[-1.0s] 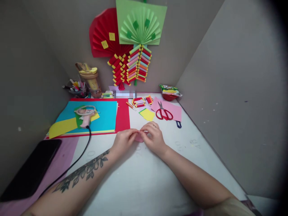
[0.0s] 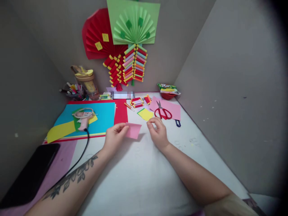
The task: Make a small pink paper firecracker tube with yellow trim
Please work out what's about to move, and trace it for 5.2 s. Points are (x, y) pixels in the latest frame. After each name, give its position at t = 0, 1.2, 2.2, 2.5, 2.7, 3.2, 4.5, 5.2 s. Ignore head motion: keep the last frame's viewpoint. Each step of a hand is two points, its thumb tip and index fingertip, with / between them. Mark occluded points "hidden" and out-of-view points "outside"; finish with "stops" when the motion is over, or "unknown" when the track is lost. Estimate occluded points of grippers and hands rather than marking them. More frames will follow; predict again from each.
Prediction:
small folded pink paper: (133, 131) (136, 133) (139, 133) (139, 131) (139, 132) (137, 138) (135, 135) (136, 129)
left hand: (129, 127)/(130, 127) (134, 131)/(132, 135) (134, 133)/(136, 134) (130, 129)/(132, 127) (132, 132)/(133, 131) (135, 137)/(136, 139) (131, 133)/(133, 135) (129, 128)/(129, 130)
right hand: (147, 124)/(146, 125) (141, 126)/(142, 129) (146, 127)/(144, 130) (148, 125)/(147, 127) (146, 125)/(145, 127) (139, 135)/(137, 137) (138, 134)/(136, 134) (143, 127)/(143, 128)

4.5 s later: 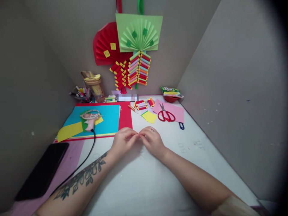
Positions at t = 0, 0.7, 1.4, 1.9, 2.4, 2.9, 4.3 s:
small folded pink paper: (140, 136) (140, 130) (142, 135) (142, 131) (140, 134) (135, 129) (137, 125)
left hand: (136, 134)/(138, 136) (134, 129)/(134, 131) (138, 135)/(138, 137) (138, 132)/(139, 131) (139, 135)/(141, 135) (130, 127)/(131, 128) (139, 135)/(138, 136)
right hand: (143, 135)/(141, 135) (147, 128)/(147, 130) (148, 131)/(145, 133) (148, 127)/(147, 127) (143, 134)/(140, 135) (152, 128)/(150, 127) (144, 131)/(146, 133)

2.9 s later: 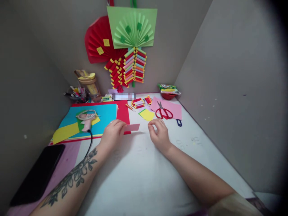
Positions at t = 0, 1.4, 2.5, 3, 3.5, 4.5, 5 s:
small folded pink paper: (131, 128) (134, 124) (132, 128) (132, 128) (133, 130) (121, 122) (121, 124)
red-handled scissors: (163, 111) (163, 111) (163, 111) (162, 111) (163, 111) (144, 141) (146, 142)
left hand: (126, 127)/(127, 127) (135, 134)/(136, 134) (136, 132)/(135, 132) (136, 131)/(134, 130) (137, 133)/(136, 131) (121, 123)/(122, 120) (120, 123)/(119, 120)
right hand: (149, 127)/(147, 125) (140, 129)/(143, 131) (140, 128)/(142, 130) (160, 113)/(165, 111) (159, 113)/(166, 111) (156, 141)/(140, 149) (160, 143)/(138, 145)

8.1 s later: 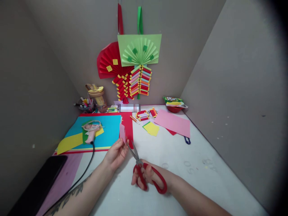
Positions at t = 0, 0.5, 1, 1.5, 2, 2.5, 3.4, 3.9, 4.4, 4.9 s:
small folded pink paper: (122, 133) (122, 134) (122, 134) (126, 136) (127, 137) (131, 139) stops
red-handled scissors: (143, 167) (142, 167) (142, 167) (143, 166) (145, 165) (150, 159) stops
left hand: (123, 141)/(123, 137) (123, 141)/(123, 137) (123, 140)/(123, 136) (127, 141)/(127, 134) (128, 141)/(128, 136) (130, 143)/(129, 140) (134, 146)/(133, 137) (133, 147)/(133, 137) (134, 148)/(133, 139) (134, 148)/(134, 139)
right hand: (151, 165)/(139, 173) (151, 166)/(139, 175) (152, 167)/(139, 176) (151, 167)/(138, 173) (155, 166)/(138, 169) (163, 158)/(140, 165) (165, 158)/(145, 170) (165, 160)/(148, 168) (164, 157)/(151, 177) (163, 157)/(151, 177)

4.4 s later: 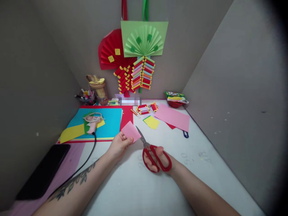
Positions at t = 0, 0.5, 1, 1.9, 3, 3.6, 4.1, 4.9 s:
small folded pink paper: (130, 131) (131, 131) (132, 132) (133, 134) (135, 137) (137, 138) (138, 140) (143, 142)
red-handled scissors: (150, 151) (150, 150) (150, 150) (151, 150) (151, 151) (152, 150) (156, 147) (156, 142)
left hand: (134, 138)/(134, 130) (135, 138)/(134, 131) (135, 139)/(135, 132) (137, 142)/(137, 134) (139, 144)/(139, 137) (140, 145)/(141, 137) (141, 148)/(142, 139) (140, 142)/(138, 139)
right hand: (163, 147)/(150, 165) (163, 147)/(150, 165) (161, 147)/(151, 165) (161, 147)/(150, 164) (162, 148)/(152, 165) (162, 145)/(151, 162) (167, 143)/(156, 159) (148, 146)/(154, 143)

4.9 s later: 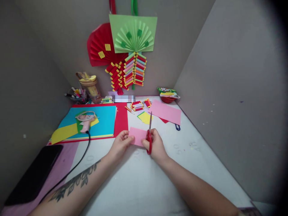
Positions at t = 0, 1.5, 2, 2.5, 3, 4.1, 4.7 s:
small folded pink paper: (138, 137) (123, 130) (122, 130) (124, 132) (125, 132) (126, 134) (128, 135)
red-handled scissors: (149, 136) (141, 153) (143, 152) (143, 150) stops
left hand: (135, 137)/(133, 135) (124, 132)/(124, 128) (121, 132)/(120, 129) (123, 134)/(122, 132) (123, 133)/(121, 132) (123, 135)/(122, 132) (125, 137)/(123, 131)
right hand: (142, 140)/(148, 137) (152, 150)/(138, 165) (151, 146)/(141, 165) (154, 144)/(142, 161) (153, 144)/(145, 161) (154, 144)/(146, 164) (156, 142)/(145, 167)

